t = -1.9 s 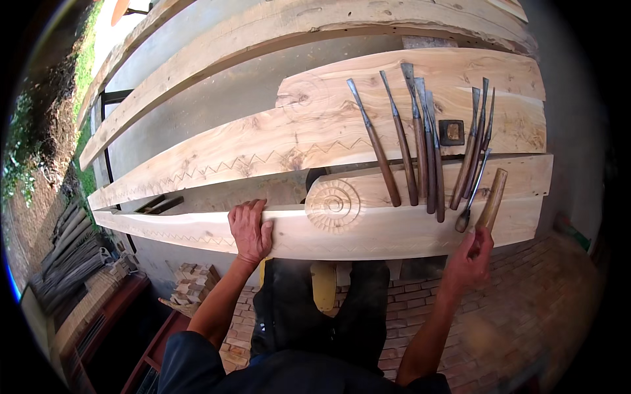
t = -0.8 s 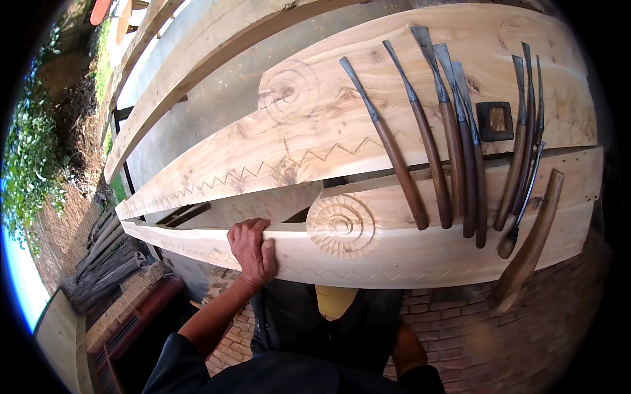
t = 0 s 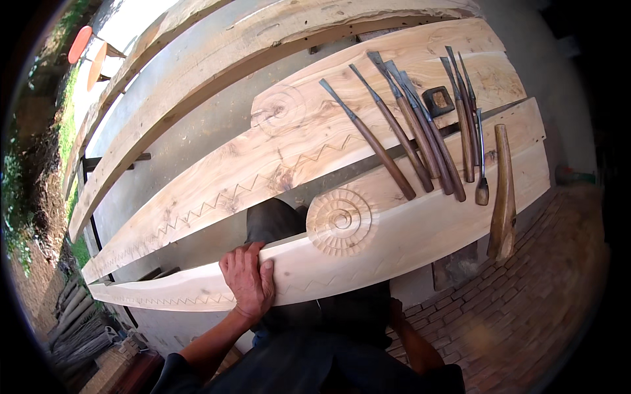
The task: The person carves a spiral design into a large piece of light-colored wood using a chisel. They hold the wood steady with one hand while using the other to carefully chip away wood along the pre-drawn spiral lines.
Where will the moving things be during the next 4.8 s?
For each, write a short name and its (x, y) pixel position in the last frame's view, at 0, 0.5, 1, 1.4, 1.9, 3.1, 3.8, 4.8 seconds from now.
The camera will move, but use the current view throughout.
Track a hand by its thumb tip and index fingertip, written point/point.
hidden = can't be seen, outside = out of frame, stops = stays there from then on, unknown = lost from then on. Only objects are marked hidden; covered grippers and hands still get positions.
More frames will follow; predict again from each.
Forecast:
narrow carving chisel with dark wooden handle: (396, 128) (396, 128) (396, 128) (396, 128) (396, 128) (390, 105) (393, 109) (501, 139)
long chisel with brown wooden handle: (370, 138) (370, 138) (370, 138) (370, 138) (370, 138) (370, 138) (380, 118) (385, 123)
bunch of wide-bladed chisels: (422, 128) (422, 128) (422, 128) (422, 128) (422, 128) (422, 128) (418, 106) (428, 119)
left hand: (270, 260)/(260, 243) (291, 246)/(272, 225) (279, 242)/(262, 223) (283, 241)/(267, 222) (287, 251)/(271, 231) (282, 254)/(268, 236) (281, 256)/(267, 236) (280, 256)/(264, 238)
right hand: (375, 309)/(380, 306) (391, 288)/(395, 285) (394, 282)/(396, 276) (440, 268)/(444, 265) (412, 163)/(420, 155) (389, 150)/(401, 153) (410, 134)/(417, 126) (511, 147)/(514, 146)

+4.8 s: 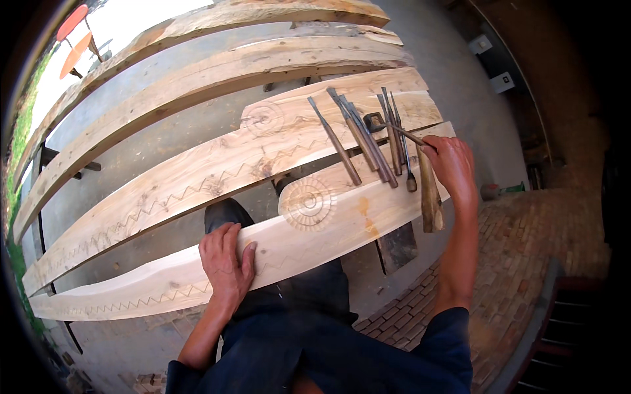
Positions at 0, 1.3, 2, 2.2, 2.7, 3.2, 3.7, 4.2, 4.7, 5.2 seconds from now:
narrow carving chisel with dark wooden handle: (419, 142) (251, 251) stops
bunch of wide-bladed chisels: (367, 139) (367, 139) (367, 139) (367, 139) (367, 139) (367, 139) (367, 139) (367, 139) (357, 134) (392, 138)
bunch of thin chisels: (394, 131) (394, 131) (393, 128) (395, 128) (403, 122) (406, 126) stops
small black square holder: (374, 122) (374, 122) (374, 122) (374, 122) (374, 122) (376, 122) (393, 124) (430, 152) stops
wooden club mallet: (430, 192) (431, 184) (445, 168) stops
left hand: (250, 246)/(238, 226) (247, 263)/(255, 238) (246, 263)/(251, 240) (248, 262)/(253, 240) (249, 261)/(254, 239) (249, 261)/(254, 239) (249, 260)/(253, 240) (249, 262)/(254, 240) (250, 254)/(254, 238) (249, 256)/(254, 239)
right hand: (427, 146)/(429, 147) (428, 198)/(439, 185) (387, 126)/(391, 113) (391, 128)/(392, 114) (401, 129)/(401, 114) (371, 128)/(380, 109) (390, 127)/(401, 114) (427, 157)/(438, 145) (360, 155)/(360, 134) (390, 150)/(390, 135)

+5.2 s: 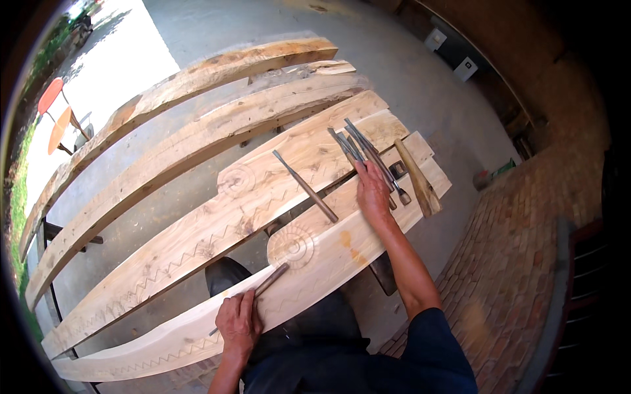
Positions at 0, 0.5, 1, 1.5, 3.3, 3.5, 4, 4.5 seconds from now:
narrow carving chisel with dark wooden handle: (250, 297) (250, 297) (251, 296) (302, 304) (426, 152) (411, 165) (400, 155) (294, 178)
long chisel with brown wooden handle: (306, 186) (306, 180) (343, 169) stops
small black square holder: (397, 170) (397, 170) (397, 170) (397, 170) (397, 170) (397, 170) (386, 152) (281, 179)
left hand: (251, 305)/(252, 289) (252, 310)/(252, 289) (253, 311)/(252, 289) (296, 313)/(306, 296) (298, 334)/(297, 328) (299, 330)/(299, 324) (308, 325)/(308, 317) (303, 323)/(304, 316)
right hand: (362, 177)/(358, 163) (320, 202)/(326, 195) (355, 189)/(361, 181) (345, 296)/(336, 288) (414, 145)/(419, 149) (399, 169)/(409, 169) (387, 158)/(393, 154) (284, 184)/(290, 173)

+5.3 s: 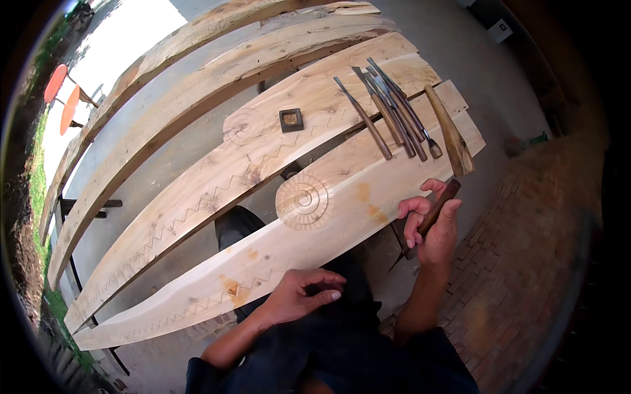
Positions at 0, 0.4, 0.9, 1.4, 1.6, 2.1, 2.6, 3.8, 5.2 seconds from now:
narrow carving chisel with dark wooden handle: (426, 225) (392, 142) (348, 133) (348, 133) (348, 134) (339, 129) (333, 125) (322, 126) (326, 126)
left hand: (337, 295)/(343, 280) (352, 235)/(350, 217) (382, 236)/(383, 219) (319, 147)/(315, 132) (381, 166)/(338, 121) (387, 161)/(335, 121) (385, 160)/(333, 120) (385, 155)/(321, 120) (385, 156)/(325, 119)
right hand: (458, 195)/(426, 186) (432, 97)/(415, 91) (377, 78)/(353, 78) (385, 78)/(363, 80) (380, 76)/(360, 77) (375, 67)/(357, 83) (364, 61)/(345, 80) (341, 61)/(323, 82) (347, 60)/(330, 81)

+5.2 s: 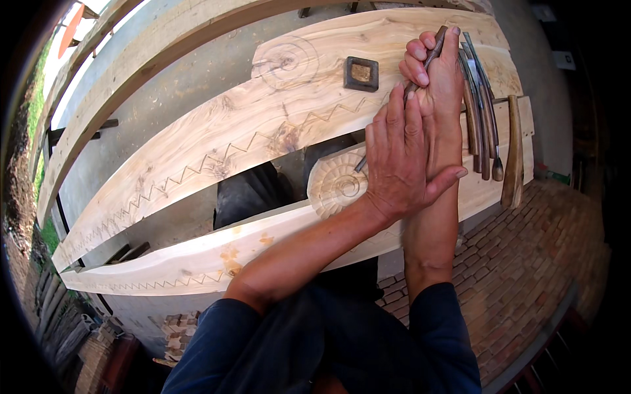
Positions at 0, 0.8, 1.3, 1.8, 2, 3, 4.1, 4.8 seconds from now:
narrow carving chisel with dark wooden handle: (404, 98) (415, 102) (414, 101) (409, 100) (407, 99) (415, 102) (420, 105) (406, 104)
left hand: (462, 172)/(410, 94) (465, 181)/(425, 100) (465, 180)/(425, 95) (465, 176)/(419, 93) (465, 175)/(416, 93) (464, 173)/(433, 100) (465, 182)/(449, 114) (458, 168)/(420, 95)
right hand: (458, 28)/(427, 42) (476, 37)/(445, 50) (475, 34)/(442, 48) (462, 29)/(432, 44) (459, 29)/(430, 44) (476, 35)/(446, 50) (478, 47)/(455, 57) (454, 38)/(425, 52)

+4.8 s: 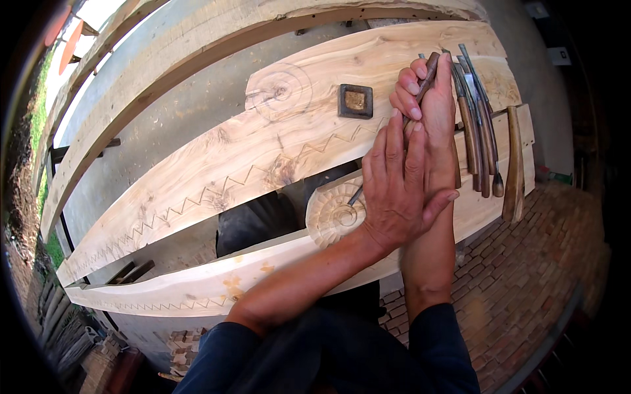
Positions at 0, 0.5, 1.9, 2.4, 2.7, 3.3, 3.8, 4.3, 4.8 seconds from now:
narrow carving chisel with dark wooden handle: (401, 130) (396, 133) (427, 152) (422, 148) (415, 147) (428, 147) (421, 143) (411, 142) (428, 147)
left hand: (455, 193)/(415, 122) (454, 194)/(420, 130) (462, 217)/(437, 141) (464, 214)/(430, 132) (462, 211)/(422, 131) (461, 221)/(439, 136) (464, 212)/(432, 131) (459, 203)/(418, 128) (464, 221)/(439, 137)
right hand: (449, 55)/(420, 73) (451, 59)/(426, 75) (496, 100)/(472, 111) (492, 95)/(461, 105) (481, 90)/(450, 102) (500, 99)/(471, 107) (492, 88)/(460, 97) (472, 80)/(440, 93) (502, 97)/(473, 105)

